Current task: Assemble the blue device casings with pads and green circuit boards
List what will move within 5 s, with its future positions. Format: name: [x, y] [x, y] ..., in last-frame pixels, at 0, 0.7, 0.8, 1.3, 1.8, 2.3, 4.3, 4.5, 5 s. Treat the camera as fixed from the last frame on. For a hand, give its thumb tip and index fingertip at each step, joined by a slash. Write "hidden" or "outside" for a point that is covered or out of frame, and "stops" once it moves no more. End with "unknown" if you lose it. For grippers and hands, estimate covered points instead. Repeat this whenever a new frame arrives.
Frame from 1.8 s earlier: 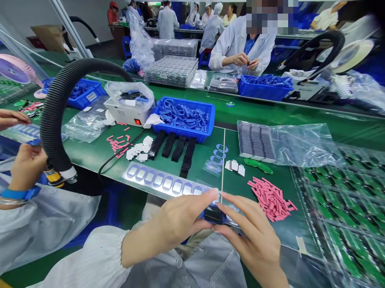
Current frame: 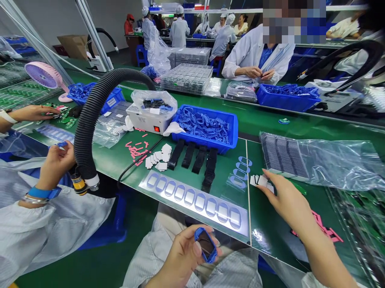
blue device casing: [205, 244] [210, 247] [209, 248] [228, 251] [244, 274] [247, 284] outside [66, 276] [110, 212]
dark glass screen: [205, 243] [210, 247] [209, 247] [228, 250] [244, 273] [247, 282] outside [66, 276] [110, 212]
white pad: [262, 181] [260, 184] [259, 185] [243, 223] [245, 247] [252, 259] [110, 212] [102, 201] [117, 199]
left hand: [201, 241]/[211, 230] [206, 245]/[214, 232] [206, 245]/[214, 233] [221, 247]/[238, 243] [238, 269]/[253, 263] [240, 276]/[257, 278] outside/[93, 283] [61, 266]/[80, 260] [109, 205]/[113, 204]
right hand: [260, 183]/[261, 172] [260, 188]/[256, 175] [259, 188]/[255, 175] [247, 231]/[242, 206] [243, 257]/[235, 232] [257, 266]/[259, 258] [112, 210]/[108, 209] [102, 198]/[96, 199] [116, 198]/[112, 198]

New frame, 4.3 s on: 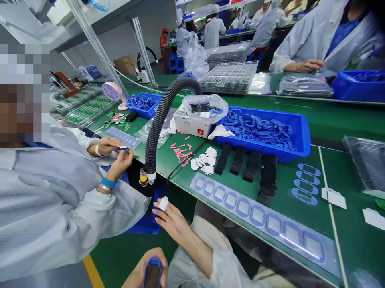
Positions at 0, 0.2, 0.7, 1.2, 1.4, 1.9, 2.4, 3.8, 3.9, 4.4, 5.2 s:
blue device casing: [152, 274] [136, 249] [158, 203] [156, 198] [178, 212] [277, 266] [318, 274] [332, 287] [331, 286] [315, 272] outside
dark glass screen: [152, 276] [136, 249] [158, 203] [156, 198] [178, 212] [277, 265] [318, 273] hidden hidden hidden hidden
white pad: [163, 204] [152, 192] [163, 193] [163, 217] [195, 236] [335, 269] outside [328, 281] [327, 281] [313, 266] [330, 283]
left hand: [143, 262]/[159, 263] [133, 239]/[144, 239] [157, 197]/[160, 197] [155, 196]/[159, 192] [177, 205]/[181, 203] [260, 255]/[270, 240] [312, 273]/[306, 247] [322, 273]/[313, 258] [321, 273]/[313, 257] [303, 256]/[305, 248] [319, 272]/[320, 261]
right hand: [165, 202]/[160, 200] [153, 190]/[148, 190] [163, 192]/[159, 191] [162, 216]/[160, 217] [199, 241]/[189, 225] [355, 275]/[320, 262] outside outside outside outside outside

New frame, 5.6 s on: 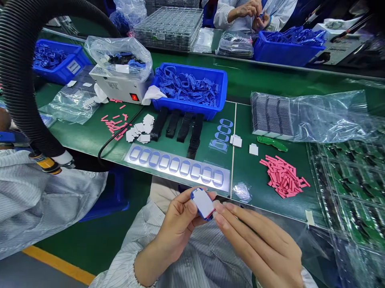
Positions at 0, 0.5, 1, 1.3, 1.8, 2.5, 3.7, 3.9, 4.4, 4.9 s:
blue device casing: [203, 206] [207, 204] [206, 210] [206, 209] [202, 209] [203, 213] [185, 191] [179, 186] [194, 194] hidden
dark glass screen: hidden hidden hidden hidden hidden hidden [185, 191] [179, 186] [194, 193] hidden
white pad: [203, 202] [208, 203] [207, 210] [207, 208] [200, 209] [198, 208] hidden hidden hidden hidden
pink rubber strip: [211, 213] [218, 212] [220, 215] [219, 213] [209, 208] hidden hidden hidden hidden hidden
blue faceplate sticker: hidden hidden hidden hidden hidden hidden [222, 144] [222, 144] [222, 144] [222, 175]
clear backing film: [218, 146] [218, 146] [218, 146] [218, 146] [218, 146] [218, 146] [218, 146] [218, 146] [218, 146] [219, 172]
left hand: [197, 200]/[205, 190] [203, 207]/[207, 188] [200, 220]/[202, 194] [201, 218]/[201, 192] [198, 229]/[211, 217] [198, 221]/[206, 212] [181, 185]/[187, 183] [175, 180]/[182, 177] [190, 187]/[196, 185] unknown
right hand: [237, 240]/[214, 223] [213, 218]/[218, 200] [211, 224]/[219, 201] [211, 221]/[217, 199] [206, 218]/[207, 206] [204, 224]/[207, 204] [213, 196]/[209, 182] [223, 202]/[210, 193] [233, 202]/[236, 186] [229, 178]/[227, 166]

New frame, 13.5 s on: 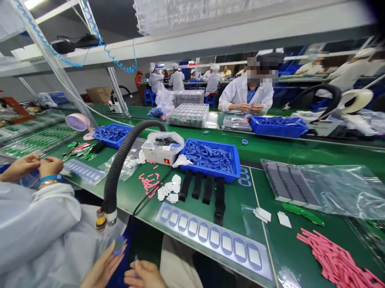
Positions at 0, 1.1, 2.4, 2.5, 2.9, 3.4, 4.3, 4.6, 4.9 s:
blue device casing: hidden [221, 233] [234, 243] [234, 244] [236, 248] [246, 247] [252, 270] [252, 272] [251, 274]
blue faceplate sticker: [136, 260] [257, 243] hidden hidden hidden hidden hidden hidden hidden
right hand: [131, 255]/[130, 265] [266, 239]/[247, 233] [238, 259]/[242, 231] [237, 258]/[240, 232] [237, 261]/[243, 235] [243, 257]/[246, 233] [257, 271]/[251, 269] [256, 275]/[249, 270] [256, 274]/[248, 271]

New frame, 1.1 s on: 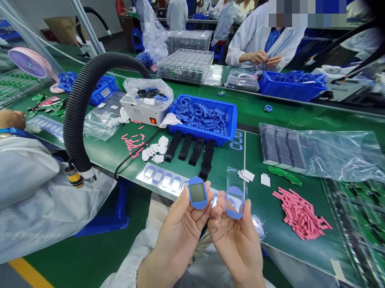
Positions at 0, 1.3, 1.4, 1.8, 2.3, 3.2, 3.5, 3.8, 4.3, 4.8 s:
blue device casing: [198, 193] [209, 203] [209, 204] [210, 208] [221, 207] [223, 224] [223, 225] [221, 225] [224, 224] [221, 226]
left hand: [188, 186]/[201, 184] [207, 206]/[209, 195] [207, 208]/[209, 195] [209, 217]/[211, 203] [214, 221]/[222, 203] [228, 231]/[228, 219] [224, 225]/[224, 221] [216, 223]/[223, 215] [214, 221]/[223, 225] [222, 232]/[218, 227]
right hand: [245, 200]/[226, 194] [210, 216]/[220, 193] [210, 216]/[218, 194] [208, 219]/[220, 197] [216, 214]/[225, 194] [228, 224]/[222, 223] [226, 226]/[220, 223] [226, 225]/[219, 223] [216, 225]/[227, 217] [229, 227]/[227, 225]

